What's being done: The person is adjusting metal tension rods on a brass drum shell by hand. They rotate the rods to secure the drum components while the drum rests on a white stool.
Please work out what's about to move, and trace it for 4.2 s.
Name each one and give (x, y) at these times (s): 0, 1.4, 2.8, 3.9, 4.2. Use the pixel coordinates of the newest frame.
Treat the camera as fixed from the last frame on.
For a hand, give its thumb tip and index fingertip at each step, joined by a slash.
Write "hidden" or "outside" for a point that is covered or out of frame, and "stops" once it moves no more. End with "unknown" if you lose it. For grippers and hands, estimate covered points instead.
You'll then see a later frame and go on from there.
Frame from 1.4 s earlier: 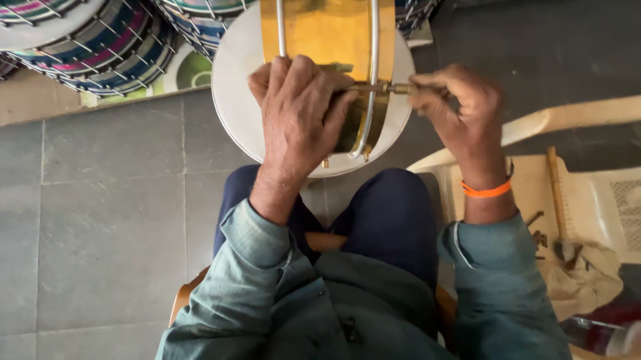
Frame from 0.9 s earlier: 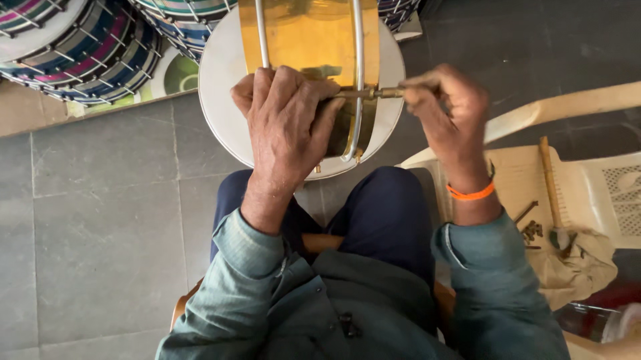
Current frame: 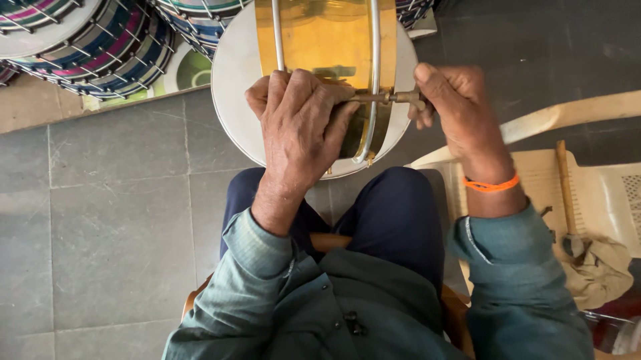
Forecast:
right hand: (421, 68)/(415, 103) (424, 97)/(424, 107) (420, 116)/(422, 85) (420, 86)/(417, 104) (418, 90)/(412, 101)

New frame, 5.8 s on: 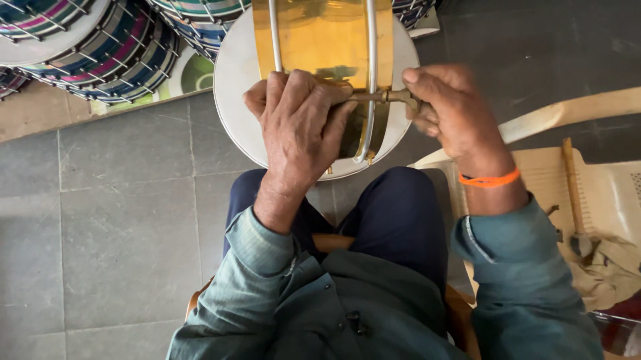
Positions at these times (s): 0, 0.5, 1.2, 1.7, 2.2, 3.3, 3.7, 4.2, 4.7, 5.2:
brass drum: (322, 60) (324, 59) (322, 58) (327, 57) (339, 58) (327, 58) (329, 59) (327, 59) (331, 59) (332, 55)
metal tension rod: (355, 96) (355, 94) (353, 90) (332, 94) (340, 92) (330, 94) (329, 95) (330, 94) stops
left hand: (353, 104)/(343, 90) (353, 102)/(344, 91) (351, 99)/(342, 87) (297, 100)/(284, 78) (310, 108)/(301, 102) (291, 102)/(269, 91) (293, 107)/(264, 99) (295, 104)/(278, 84) stops
right hand: (408, 77)/(411, 102) (406, 90)/(408, 103) (401, 105)/(414, 80) (417, 92)/(419, 86) (407, 105)/(424, 72) (428, 72)/(425, 117) (419, 86)/(412, 102) (418, 73)/(416, 104) (418, 72)/(417, 109) (402, 111)/(407, 110)

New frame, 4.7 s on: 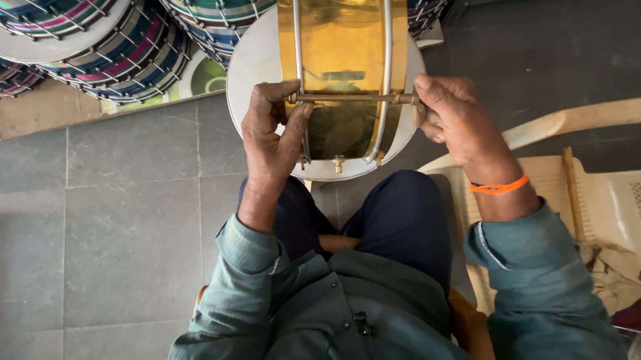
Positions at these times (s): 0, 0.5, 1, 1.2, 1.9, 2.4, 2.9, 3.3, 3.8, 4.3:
right hand: (427, 79)/(424, 114) (409, 115)/(414, 115) (404, 117)/(404, 122) (410, 108)/(425, 94) (427, 90)/(428, 130) (408, 114)/(426, 107) (416, 110)/(414, 115) (415, 105)/(414, 115) (425, 112)/(417, 106) (440, 100)/(425, 89)

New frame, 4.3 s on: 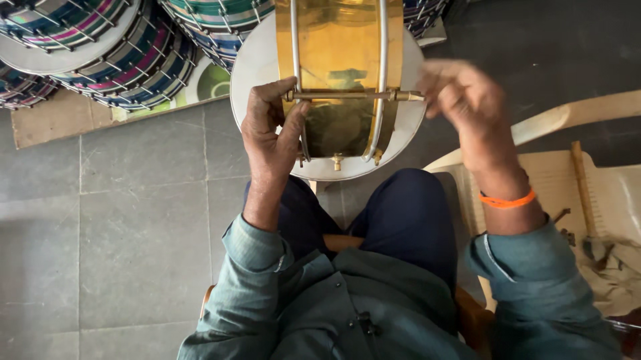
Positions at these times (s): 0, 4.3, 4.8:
brass drum: (339, 62) (354, 95) (356, 94)
left hand: (305, 106)/(290, 85) (353, 71)/(347, 61) (352, 71)/(345, 64)

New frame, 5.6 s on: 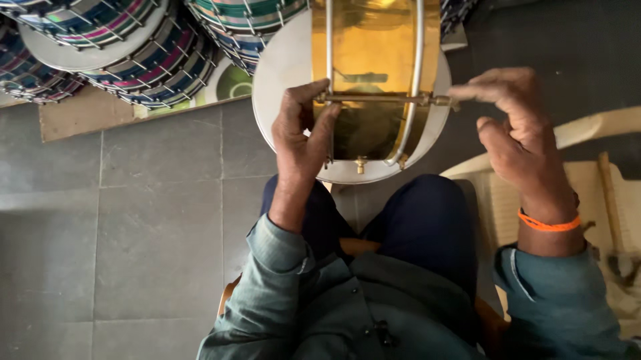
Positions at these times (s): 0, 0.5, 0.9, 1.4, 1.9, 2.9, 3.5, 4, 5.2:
metal tension rod: (373, 99) (365, 100) (364, 96) (377, 96) (379, 87) (383, 72) (385, 111) stops
brass wing nut: (448, 101) (447, 102) (450, 99) (440, 99) (447, 90) (448, 72) (465, 112) (482, 110) (474, 107)
left hand: (338, 106)/(322, 82) (330, 109)/(316, 86) (329, 106)/(315, 86) (341, 108)/(327, 84) (344, 125)/(316, 83) (344, 107)/(320, 65) (344, 152)/(312, 108) (355, 151)/(321, 102) (353, 153)/(319, 105)
right hand: (493, 130)/(462, 109) (483, 128)/(446, 117) (468, 112)/(472, 110) (449, 98)/(455, 88) (446, 101)/(468, 83) (449, 82)/(461, 73) (459, 134)/(481, 102) (474, 133)/(489, 105) (463, 118)/(478, 98)

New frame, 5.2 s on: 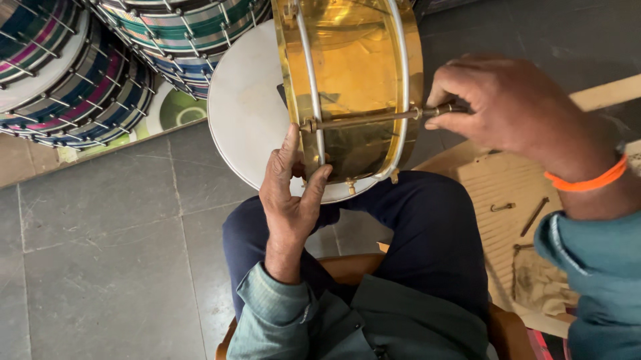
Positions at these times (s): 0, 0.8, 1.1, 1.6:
brass drum: (351, 88) (342, 89) (320, 103) (289, 143)
metal tension rod: (361, 120) (350, 133) (333, 168) (319, 252)
brass wing nut: (442, 110) (433, 121) (435, 152) (440, 177)
left hand: (331, 170)/(291, 126) (314, 182)/(280, 140) (242, 184)/(246, 161) (212, 195)/(221, 188)
right hand: (433, 121)/(444, 102) (428, 123)/(429, 117) (461, 147)/(456, 170) (442, 195)/(443, 190)

